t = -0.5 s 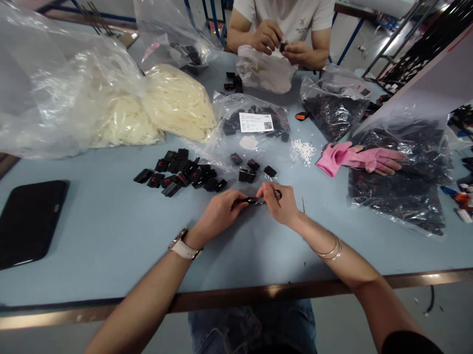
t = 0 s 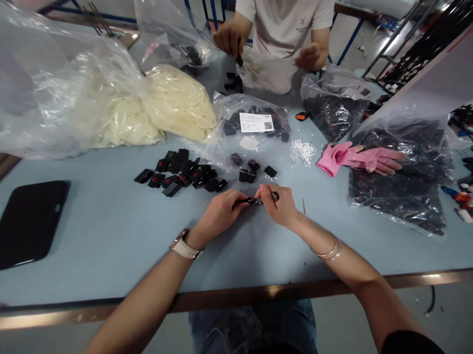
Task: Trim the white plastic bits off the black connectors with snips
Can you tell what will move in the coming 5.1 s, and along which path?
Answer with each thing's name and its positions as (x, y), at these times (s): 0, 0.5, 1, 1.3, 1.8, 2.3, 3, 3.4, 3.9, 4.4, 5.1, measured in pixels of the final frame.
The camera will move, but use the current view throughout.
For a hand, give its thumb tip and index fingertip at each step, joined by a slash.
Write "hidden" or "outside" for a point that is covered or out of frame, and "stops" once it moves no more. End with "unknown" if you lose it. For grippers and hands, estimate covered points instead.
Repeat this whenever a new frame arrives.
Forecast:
small black-handled snips: (266, 199) (264, 202) (267, 199) (266, 199) (267, 197) (286, 173) (270, 192) (282, 177) (280, 178) (278, 180) (263, 198)
black plastic connector: (248, 201) (246, 201) (250, 201) (249, 201) (248, 201) (227, 187) stops
black plastic connector: (271, 171) (271, 171) (271, 171) (271, 171) (271, 171) (270, 171) (252, 198) (252, 200) (252, 199) (252, 200) (247, 200)
left hand: (246, 202)/(246, 203) (246, 202)/(246, 204) (246, 201)/(245, 204) (246, 202)/(246, 204) (246, 203)/(246, 204) (228, 193)/(228, 182) (248, 201)/(247, 199) stops
right hand: (260, 186)/(255, 200) (254, 191)/(253, 204) (261, 185)/(257, 199) (260, 186)/(257, 200) (262, 182)/(260, 197) (278, 169)/(276, 171) (263, 194)/(256, 192) (277, 178)/(274, 177) (278, 177)/(272, 178) (269, 182)/(266, 183) (256, 200)/(250, 201)

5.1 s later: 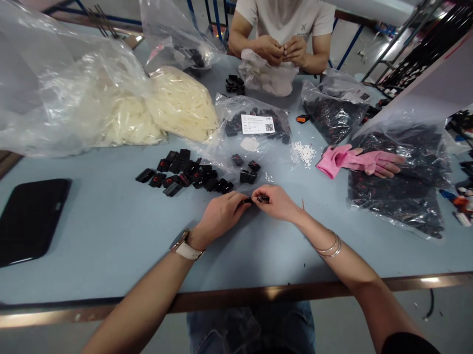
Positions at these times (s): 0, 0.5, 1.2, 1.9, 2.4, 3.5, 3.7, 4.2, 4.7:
right hand: (256, 201)/(251, 202) (255, 202)/(249, 202) (254, 199)/(248, 200) (258, 201)/(249, 200) (255, 204)/(249, 200) (268, 192)/(259, 203) (265, 192)/(258, 202) (258, 189)/(257, 202) (268, 180)/(264, 198)

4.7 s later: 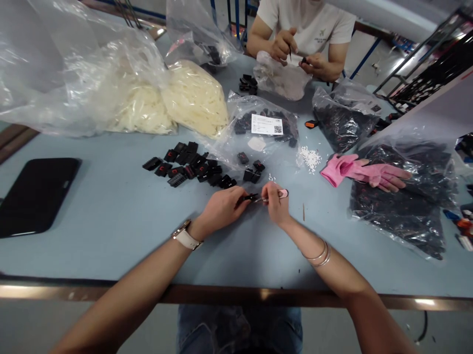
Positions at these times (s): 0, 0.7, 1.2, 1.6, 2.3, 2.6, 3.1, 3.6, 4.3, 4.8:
small black-handled snips: (272, 197) (274, 197) (275, 198) (270, 199) (271, 201) (272, 201) (274, 201) (271, 202) (277, 197) (284, 186)
right hand: (272, 182)/(265, 198) (274, 182)/(266, 198) (275, 184)/(266, 199) (267, 186)/(262, 200) (269, 187)/(262, 201) (269, 187)/(262, 202) (272, 188)/(263, 201) (267, 188)/(261, 202) (276, 183)/(268, 197) (278, 181)/(274, 174)

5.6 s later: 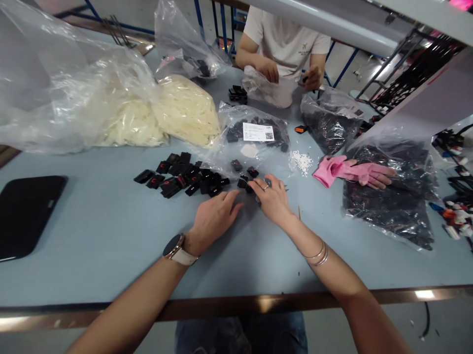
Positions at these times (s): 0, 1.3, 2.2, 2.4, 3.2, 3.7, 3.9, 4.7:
small black-handled snips: (271, 188) (278, 186) (278, 187) (281, 185) (267, 194) (261, 200) (260, 200) (257, 206)
black plastic connector: (250, 187) (259, 214) (247, 208) (247, 207) (245, 207) (243, 208) stops
left hand: (240, 205)/(238, 195) (257, 223)/(255, 208) (244, 213)/(250, 208) (241, 211)/(247, 208) stops
right hand: (260, 194)/(248, 184) (272, 186)/(268, 185) (274, 191)/(271, 193) (273, 190)/(272, 193) (255, 199)/(255, 201) (250, 205)/(250, 208) (251, 204)/(250, 208) (251, 205)/(246, 205)

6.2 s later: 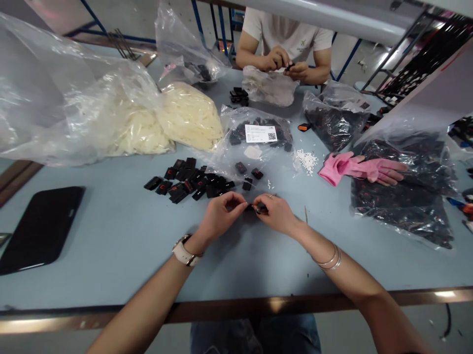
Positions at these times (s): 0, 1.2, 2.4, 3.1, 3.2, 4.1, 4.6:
small black-handled snips: (261, 208) (262, 209) (269, 200) (265, 203) (264, 205) (260, 211) (274, 202)
right hand: (258, 210)/(254, 207) (261, 209)/(251, 205) (259, 200)/(253, 197) (263, 206)/(254, 194) (264, 207)/(253, 196) (258, 209)/(247, 197) (265, 196)/(256, 189)

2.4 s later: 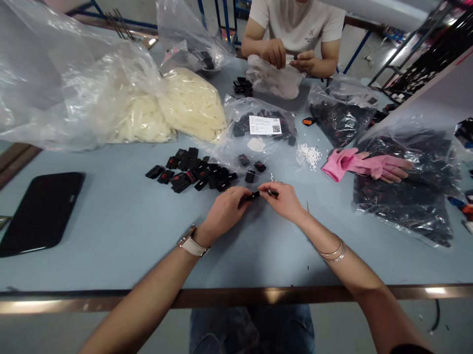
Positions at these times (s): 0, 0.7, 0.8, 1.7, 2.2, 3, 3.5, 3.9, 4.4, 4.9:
small black-handled snips: (271, 194) (267, 197) (266, 199) (262, 205) (277, 195) (276, 204) stops
right hand: (261, 193)/(256, 191) (265, 200)/(257, 188) (266, 201)/(255, 190) (260, 203)/(249, 191) (268, 190)/(259, 182) (275, 192)/(265, 201) (275, 192)/(265, 202) (271, 193)/(263, 203) (265, 191)/(262, 202) (271, 194)/(262, 202)

